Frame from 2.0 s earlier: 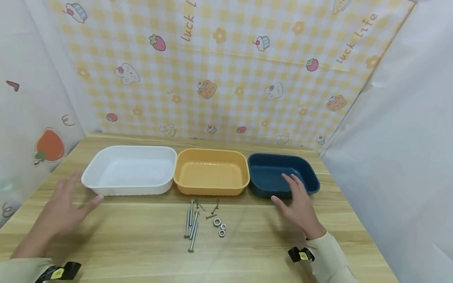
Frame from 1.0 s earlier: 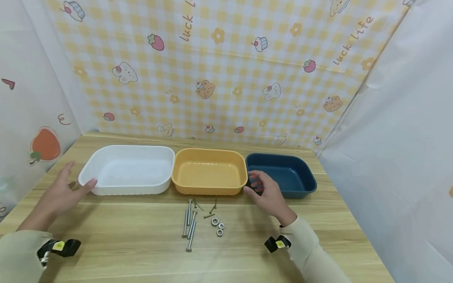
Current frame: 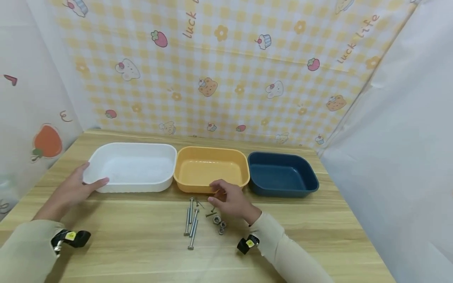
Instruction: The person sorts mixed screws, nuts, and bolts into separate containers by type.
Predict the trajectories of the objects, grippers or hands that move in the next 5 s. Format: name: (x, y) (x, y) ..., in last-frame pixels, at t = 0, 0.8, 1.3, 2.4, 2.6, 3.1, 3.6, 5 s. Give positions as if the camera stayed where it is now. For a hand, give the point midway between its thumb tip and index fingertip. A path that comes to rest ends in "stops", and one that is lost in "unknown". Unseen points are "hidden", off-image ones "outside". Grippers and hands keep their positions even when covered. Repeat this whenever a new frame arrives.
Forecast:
long silver hex bolt: (191, 211) (191, 211) (191, 211) (190, 211) (188, 210) (186, 209) (178, 201) (168, 162)
right hand: (206, 194) (185, 207) (184, 210) (180, 207) (180, 206) (177, 206) (169, 196) (156, 154)

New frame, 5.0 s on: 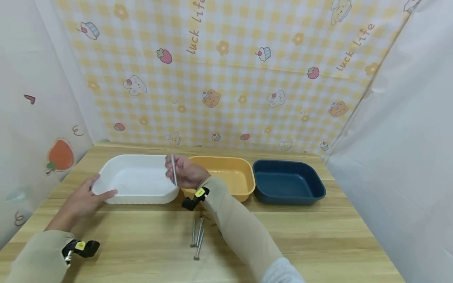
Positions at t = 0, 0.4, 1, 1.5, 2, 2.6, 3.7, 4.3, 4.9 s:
long silver hex bolt: (174, 171) (162, 162) (149, 178) hidden hidden (155, 188) stops
right hand: (163, 163) (157, 158) (145, 181) (151, 191) (153, 187) (154, 167) (189, 212) (198, 232) (197, 233)

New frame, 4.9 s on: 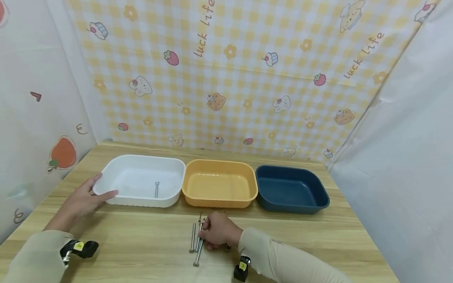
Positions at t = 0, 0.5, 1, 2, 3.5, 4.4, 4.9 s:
long silver hex bolt: (199, 237) (198, 236) (197, 229) (188, 210) (166, 188) (152, 180) (155, 184)
right hand: (198, 237) (198, 240) (200, 237) (183, 213) (158, 187) (145, 181) (148, 188)

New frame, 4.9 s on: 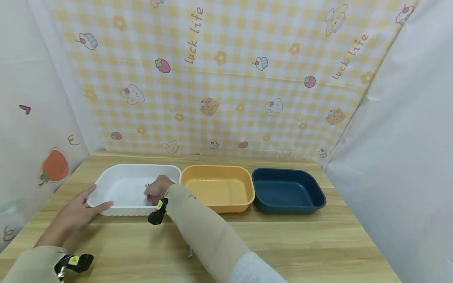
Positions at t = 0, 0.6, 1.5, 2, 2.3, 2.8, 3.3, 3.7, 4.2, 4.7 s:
long silver hex bolt: (149, 191) (148, 196) (128, 205) stops
long silver hex bolt: (208, 258) (208, 258) (208, 258) (208, 258) (208, 258) (208, 258) (206, 255) (208, 254) (205, 247) (199, 234)
right hand: (143, 196) (146, 202) (145, 188) (167, 202) (179, 220) (200, 247) (199, 248) (201, 248) (197, 240) (189, 228)

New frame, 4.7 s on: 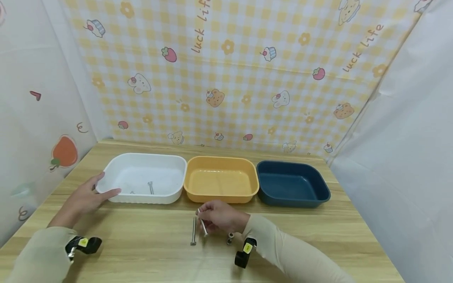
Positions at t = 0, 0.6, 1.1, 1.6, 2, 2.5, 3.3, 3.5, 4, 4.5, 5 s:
long silver hex bolt: (202, 223) (192, 204) (174, 190) (164, 184) (159, 179) (159, 177) (159, 182) (159, 183) stops
right hand: (193, 218) (184, 202) (168, 188) (158, 184) (152, 179) (154, 179) (161, 184) (161, 185) (156, 183) (165, 190) (175, 210)

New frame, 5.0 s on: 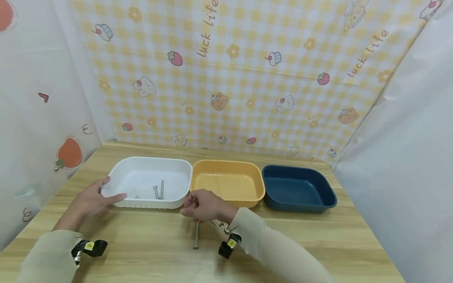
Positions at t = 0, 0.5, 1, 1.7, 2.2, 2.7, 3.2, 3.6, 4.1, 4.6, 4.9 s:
long silver hex bolt: (196, 235) (196, 235) (197, 234) (190, 229) (186, 220) (182, 208) (176, 195) (168, 188) (164, 181) stops
right hand: (179, 213) (191, 232) (191, 230) (182, 223) (177, 217) (173, 209) (166, 194) (162, 187) (156, 182) (153, 180) (156, 186)

